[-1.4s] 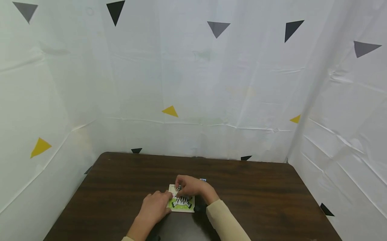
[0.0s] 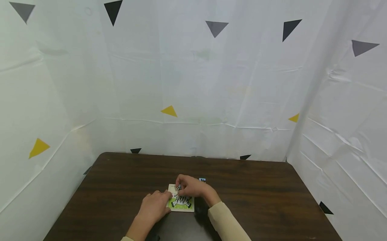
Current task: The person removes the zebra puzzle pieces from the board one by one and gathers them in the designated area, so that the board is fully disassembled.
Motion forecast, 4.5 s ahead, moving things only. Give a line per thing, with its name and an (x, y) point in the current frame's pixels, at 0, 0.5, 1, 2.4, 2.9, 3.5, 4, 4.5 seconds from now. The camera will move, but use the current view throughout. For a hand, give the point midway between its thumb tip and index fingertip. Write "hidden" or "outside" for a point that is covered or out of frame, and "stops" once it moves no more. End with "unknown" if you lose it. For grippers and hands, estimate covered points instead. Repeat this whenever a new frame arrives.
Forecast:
blue puzzle piece with zebra mane and tree: (180, 187) (181, 187) (183, 186) (199, 181) (209, 179) (214, 180) stops
right hand: (179, 187) (181, 185) (183, 183) (197, 178) (206, 176) (210, 178) (214, 179) (215, 179)

